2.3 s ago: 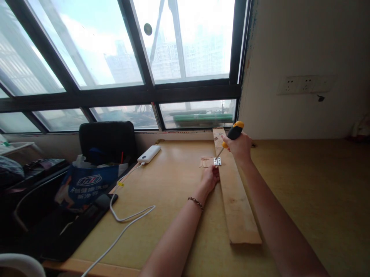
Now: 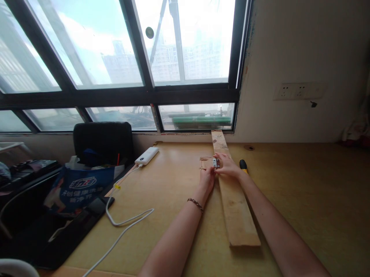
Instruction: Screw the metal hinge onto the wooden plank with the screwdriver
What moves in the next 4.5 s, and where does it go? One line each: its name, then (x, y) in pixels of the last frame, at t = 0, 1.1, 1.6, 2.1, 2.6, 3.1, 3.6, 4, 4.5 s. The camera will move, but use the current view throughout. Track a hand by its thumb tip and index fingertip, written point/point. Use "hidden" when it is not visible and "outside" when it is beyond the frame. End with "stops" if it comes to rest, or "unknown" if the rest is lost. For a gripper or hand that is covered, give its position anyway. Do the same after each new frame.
left hand: (215, 166)/(213, 161) (213, 169)/(213, 168) (210, 167)/(203, 162) unknown

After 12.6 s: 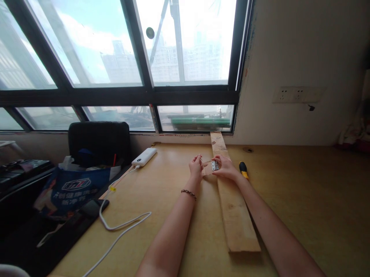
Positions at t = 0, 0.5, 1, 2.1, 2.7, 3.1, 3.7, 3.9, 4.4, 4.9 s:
left hand: (201, 154)/(201, 158) (193, 162)/(194, 161) (191, 160)/(193, 159) (182, 179)/(185, 177) (184, 177)/(183, 178) (183, 177)/(184, 177) (183, 177)/(184, 176) (184, 176)/(183, 172) (203, 181)/(203, 175) (212, 177)/(208, 164)

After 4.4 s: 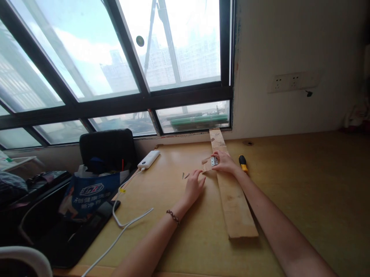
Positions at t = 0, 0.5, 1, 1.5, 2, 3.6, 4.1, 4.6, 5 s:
black and yellow screwdriver: (244, 165) (244, 165) (244, 165) (244, 165) (244, 165) (203, 140) (191, 141) (199, 141) (202, 142)
small thin wooden piece: (207, 165) (208, 165) (167, 169) (168, 177) hidden (165, 174) stops
left hand: (203, 176)/(203, 170) (213, 172)/(208, 160) (176, 173)/(168, 164) (173, 180)/(168, 170) unknown
right hand: (213, 168)/(213, 156) (213, 170)/(211, 156) (211, 166)/(213, 150) (212, 165)/(213, 152) (213, 166)/(214, 152) (227, 144)/(229, 143) (224, 160)/(220, 161) stops

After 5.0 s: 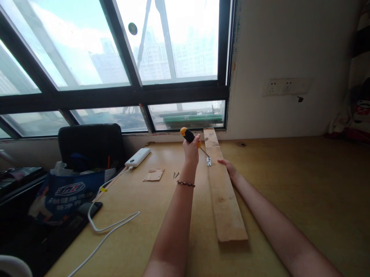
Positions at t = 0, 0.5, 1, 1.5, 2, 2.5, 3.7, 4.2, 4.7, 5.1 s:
black and yellow screwdriver: (195, 142) (196, 141) (204, 141) (199, 141) (199, 141) (198, 140) (197, 140) (200, 138) (192, 136) (201, 138)
left hand: (200, 135)/(195, 138) (202, 135)/(199, 138) (212, 138)/(207, 140) (208, 140)/(198, 145) (206, 141)/(196, 137) (206, 139)/(196, 136) (203, 138)/(198, 136) (207, 140)/(201, 137) (201, 139)/(193, 136) (209, 143)/(202, 139)

